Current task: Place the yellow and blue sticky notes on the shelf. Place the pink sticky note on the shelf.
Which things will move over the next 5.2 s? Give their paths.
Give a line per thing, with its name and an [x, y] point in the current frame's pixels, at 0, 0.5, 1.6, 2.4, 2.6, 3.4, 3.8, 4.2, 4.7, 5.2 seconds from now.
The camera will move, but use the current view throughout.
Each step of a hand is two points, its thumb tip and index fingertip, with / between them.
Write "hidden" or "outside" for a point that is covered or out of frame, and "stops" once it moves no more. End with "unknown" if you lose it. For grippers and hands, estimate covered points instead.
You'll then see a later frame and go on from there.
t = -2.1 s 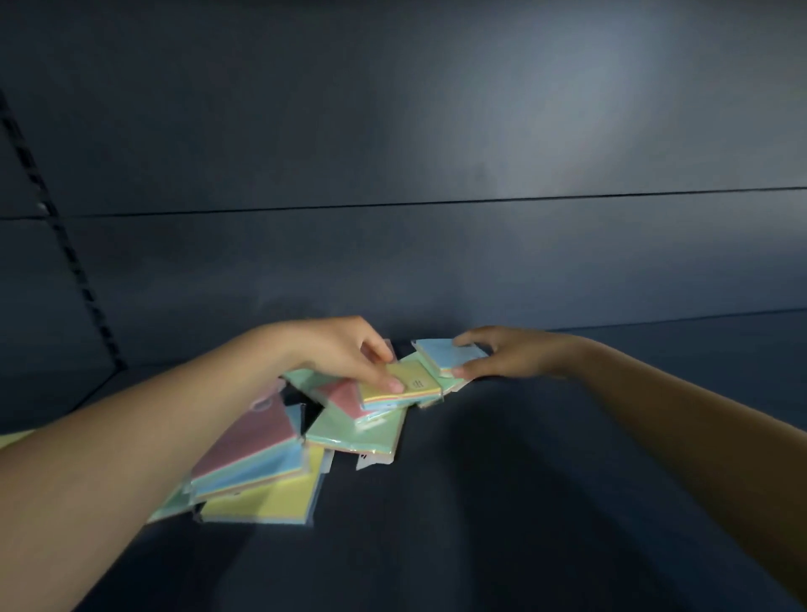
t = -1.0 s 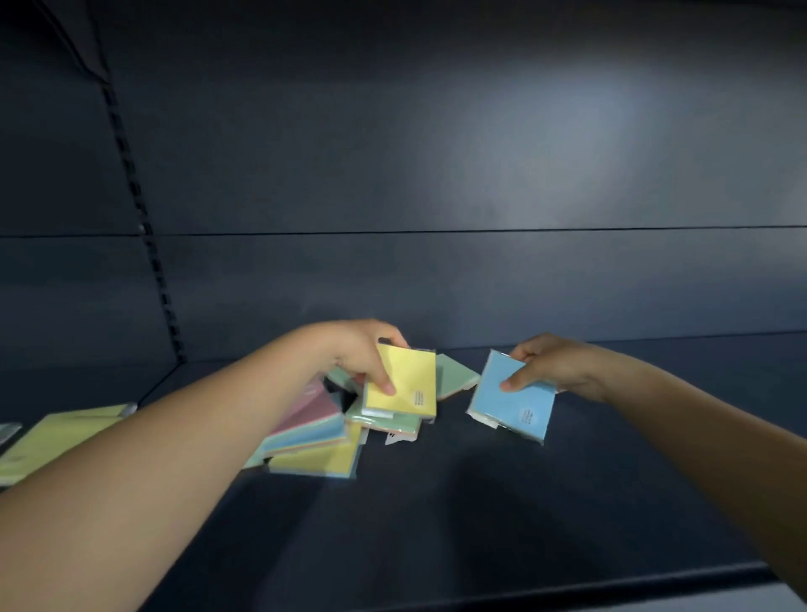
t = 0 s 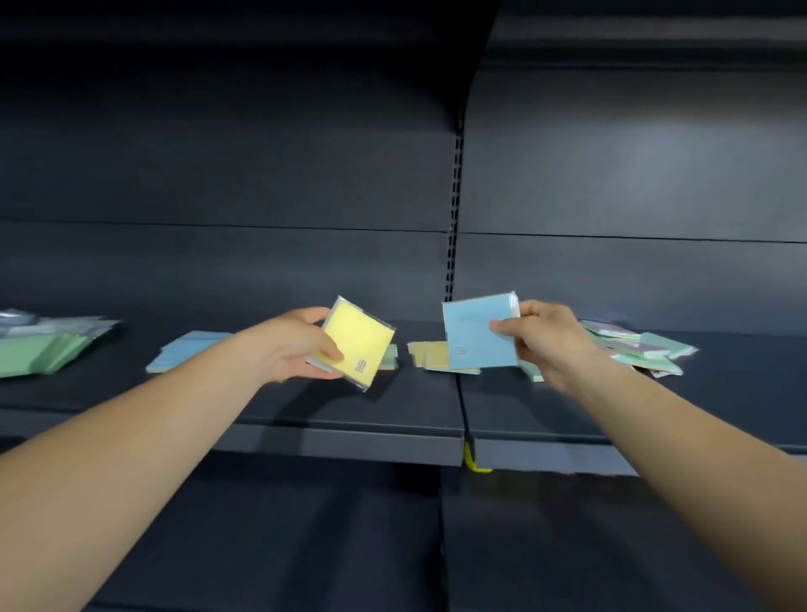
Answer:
yellow sticky note pad: [354, 342] [422, 336] [441, 357] stops
blue sticky note pad: [482, 332] [510, 305] [217, 337] [170, 362] stops
pink sticky note pad: [630, 347] [630, 347] [630, 347] [630, 347] [630, 347] [630, 347] [591, 342] [587, 344] [575, 356] [544, 316]
pink sticky note pad: [642, 342] [642, 342] [642, 342] [642, 342] [642, 342] [642, 342] [634, 344] [647, 348] [680, 361] [677, 345]
left hand: [339, 363]/[352, 331] [411, 332]/[406, 321] [190, 332]/[193, 329] [223, 322]/[231, 301] [317, 320]/[323, 299] [609, 363]/[585, 345] [594, 354]/[586, 338] [593, 355]/[587, 339] [566, 352]/[554, 337] [525, 310]/[526, 304]
right hand: [490, 327]/[496, 320] [517, 302]/[521, 297] [222, 330]/[226, 329] [313, 333]/[337, 309] [416, 344]/[437, 313] [730, 365]/[728, 345] [642, 345]/[639, 335] [651, 350]/[648, 348] [676, 363]/[669, 349] [666, 336]/[667, 337]

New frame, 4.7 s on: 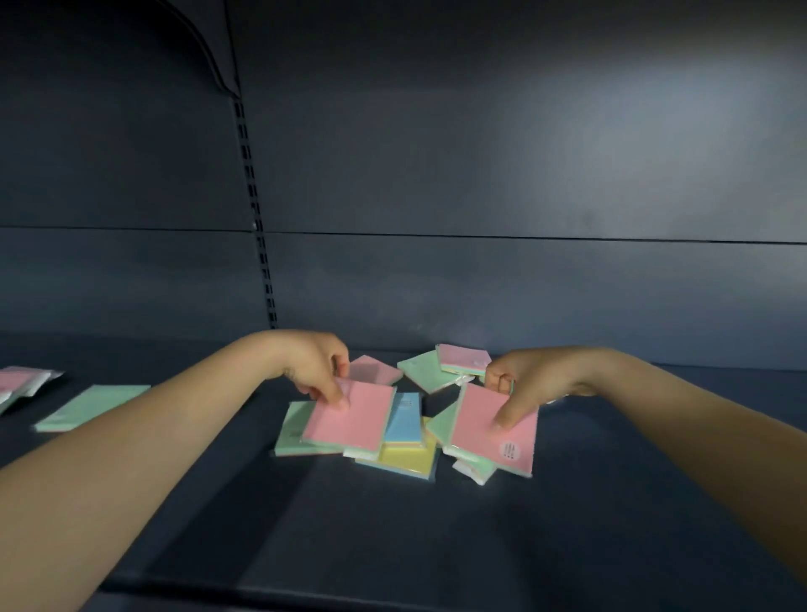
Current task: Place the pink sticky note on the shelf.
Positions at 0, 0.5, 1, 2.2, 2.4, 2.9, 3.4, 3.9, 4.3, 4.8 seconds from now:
pink sticky note pad: [352, 416] [278, 366] outside outside outside hidden hidden hidden hidden hidden
pink sticky note pad: [494, 429] [451, 423] [87, 404] outside outside outside stops
left hand: [347, 408]/[346, 383] [256, 356]/[264, 346] outside outside outside [35, 392]/[71, 352] [359, 379]/[360, 350] [369, 386]/[353, 376] [370, 386]/[358, 377] [361, 367]/[361, 353]
right hand: [491, 430]/[493, 405] [454, 400]/[452, 402] [140, 391]/[149, 383] outside outside [115, 430]/[179, 383] [456, 397]/[478, 363] [471, 366]/[474, 346] [461, 377]/[453, 360] [458, 343]/[458, 338]

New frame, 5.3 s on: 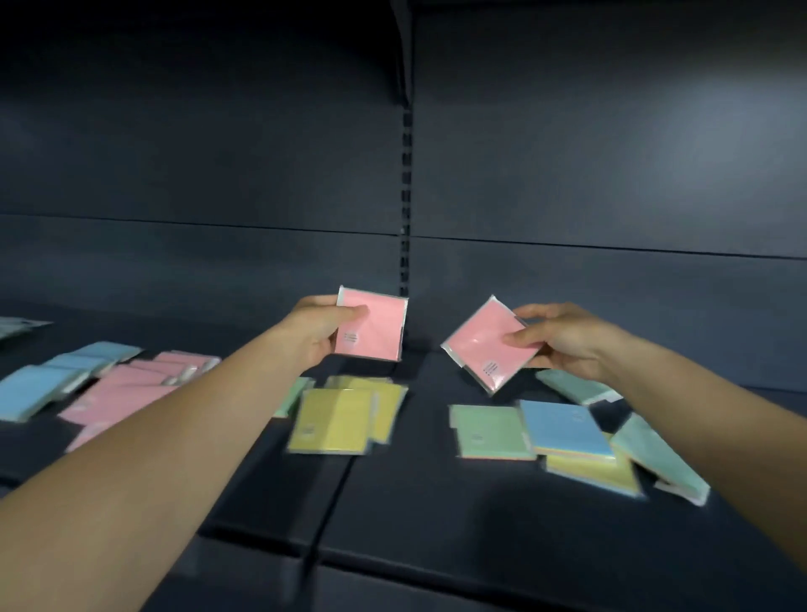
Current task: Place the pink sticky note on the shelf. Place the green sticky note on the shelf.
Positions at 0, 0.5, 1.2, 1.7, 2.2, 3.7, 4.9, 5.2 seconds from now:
pink sticky note pad: [371, 324] [88, 336] [74, 369] [125, 396] [130, 403] stops
pink sticky note pad: [492, 344] [159, 387] [132, 395] [166, 405] stops
green sticky note pad: [492, 432] [492, 432] [492, 432] [492, 432] [492, 432] [477, 416] [152, 329] [149, 324]
green sticky note pad: [659, 454] [659, 454] [659, 454] [659, 454] [659, 454] [682, 438] [241, 422] [257, 375]
left hand: [366, 315]/[367, 306] [77, 340]/[82, 327] [58, 367]/[70, 356] [114, 394]/[93, 397] [141, 366]/[142, 333] [465, 413]/[475, 392] [146, 311]/[152, 298] [145, 312]/[148, 301]
right hand: [501, 343]/[499, 323] [179, 389]/[175, 383] [153, 396]/[153, 397] [208, 363]/[214, 375] [285, 384]/[317, 368] [707, 455]/[675, 414] [262, 440]/[253, 423] [269, 382]/[295, 365]

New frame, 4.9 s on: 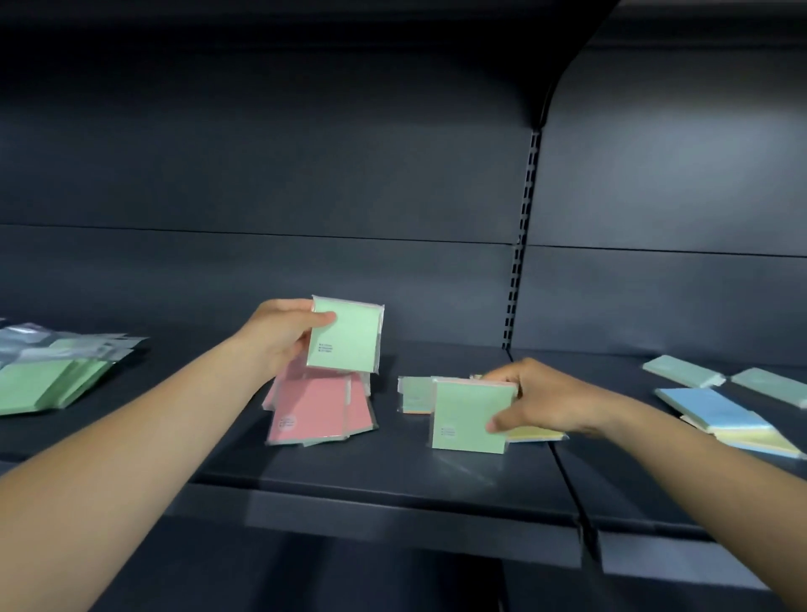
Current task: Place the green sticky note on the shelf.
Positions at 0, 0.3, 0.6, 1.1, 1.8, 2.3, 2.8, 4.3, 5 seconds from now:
green sticky note pad: [345, 336] [340, 331] [349, 340] [428, 380] [428, 386] [428, 386] [428, 386] [428, 386] hidden
green sticky note pad: [470, 416] [436, 375] [430, 375] [446, 407] hidden hidden hidden hidden hidden
green sticky note pad: [682, 371] [682, 371] [682, 371] [682, 371] [682, 371] [693, 374] [673, 376] [418, 331] [394, 393]
green sticky note pad: [773, 386] [773, 386] [773, 386] [773, 386] [773, 386] [773, 386] [793, 394] [608, 386] [437, 422]
left hand: [333, 319]/[330, 307] [323, 321]/[327, 309] [333, 332]/[334, 322] [414, 366]/[408, 354] [618, 357]/[603, 335] [715, 376]/[675, 364] [702, 380]/[666, 364] [413, 318]/[413, 310] [391, 384]/[388, 376]
right hand: [486, 432]/[473, 417] [450, 382]/[455, 366] [445, 376]/[457, 347] [519, 365]/[521, 337] [789, 399]/[777, 354] outside/[798, 361] [798, 399]/[765, 381] [635, 419]/[626, 398] [467, 391]/[476, 382]

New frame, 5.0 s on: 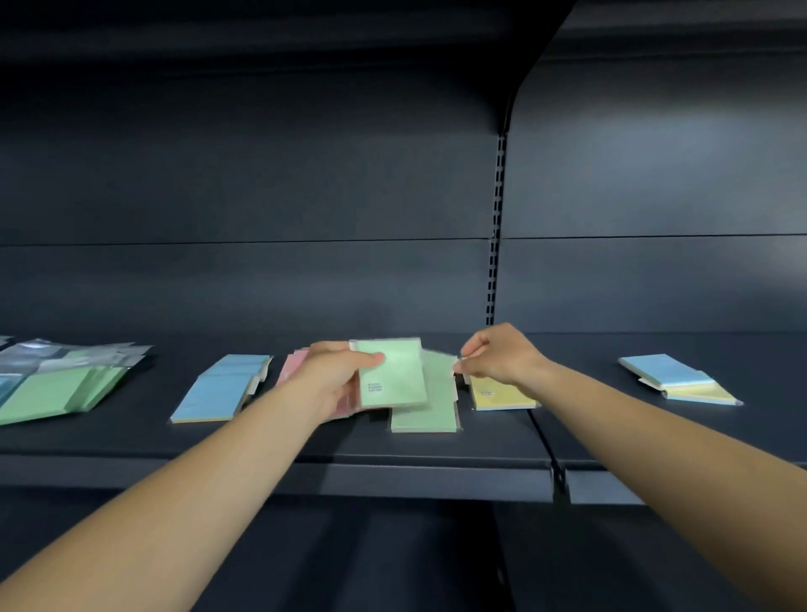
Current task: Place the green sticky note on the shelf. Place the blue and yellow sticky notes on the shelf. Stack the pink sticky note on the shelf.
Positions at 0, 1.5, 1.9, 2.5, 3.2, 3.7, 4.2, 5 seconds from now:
green sticky note pad: [390, 372] [431, 403] stops
green sticky note pad: [429, 397] [416, 368] stops
blue sticky note pad: [664, 370] [659, 374] [603, 363] [560, 335] [283, 361] [210, 395] [215, 393] [216, 383]
yellow sticky note pad: [700, 392] [700, 392] [691, 383] [685, 357] [553, 404] [510, 396] [503, 396] [491, 405]
left hand: [386, 364]/[383, 358] [675, 380]/[641, 371] [598, 368]/[593, 354] [553, 341]/[549, 333] [273, 389]/[266, 376] [200, 412]/[191, 410] [208, 413]/[182, 411] [177, 402]/[159, 378]
right hand: [453, 368]/[460, 359] [726, 394]/[704, 363] [713, 398]/[696, 380] [688, 350]/[683, 341] [563, 389]/[564, 382] [518, 390]/[527, 386] [519, 390]/[522, 387] [390, 359]/[413, 328]

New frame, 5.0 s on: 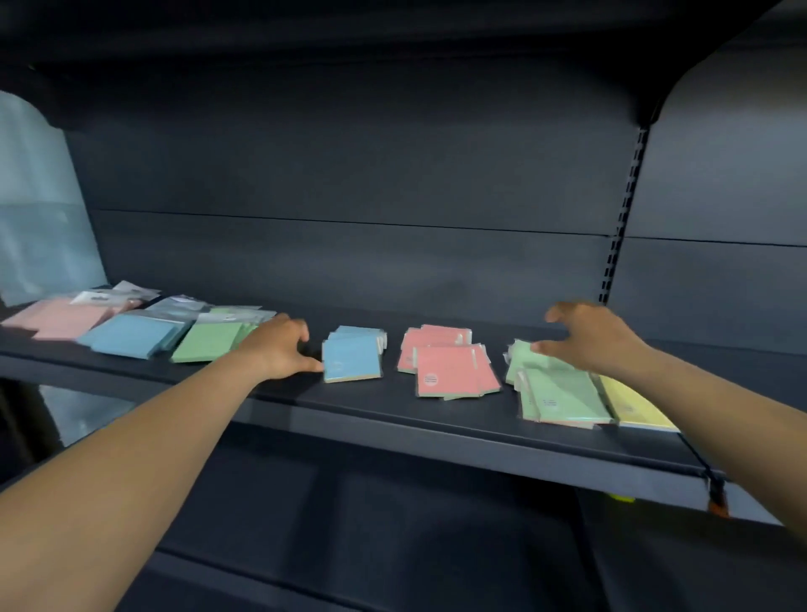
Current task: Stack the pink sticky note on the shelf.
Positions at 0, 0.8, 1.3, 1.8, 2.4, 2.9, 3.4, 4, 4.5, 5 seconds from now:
pink sticky note pack with hang tab: [38, 313] [38, 313] [38, 313] [38, 313] [38, 313] [51, 291] [59, 286] [69, 259] [117, 270] [118, 272]
pink sticky note pack with hang tab: hidden hidden hidden hidden hidden [106, 306] [111, 270] [77, 261] [120, 271] [120, 272]
pink sticky note pack with hang tab: [73, 321] [73, 321] [90, 322] [91, 318] [71, 311] stops
left hand: [325, 362]/[306, 339] [48, 310]/[62, 285] [78, 325]/[83, 295] [74, 319]/[86, 305] [67, 316]/[66, 308] [42, 287]/[52, 282] [50, 283]/[60, 277] [64, 248]/[76, 250] [110, 267]/[118, 264] [112, 267]/[117, 269]
right hand: [528, 346]/[547, 319] [117, 301]/[149, 271] [88, 307]/[114, 286] [77, 311]/[106, 299] [73, 316]/[76, 304] [100, 312]/[109, 311] [114, 276]/[116, 268] [84, 266]/[84, 262] [124, 273]/[131, 269] [123, 275]/[128, 273]

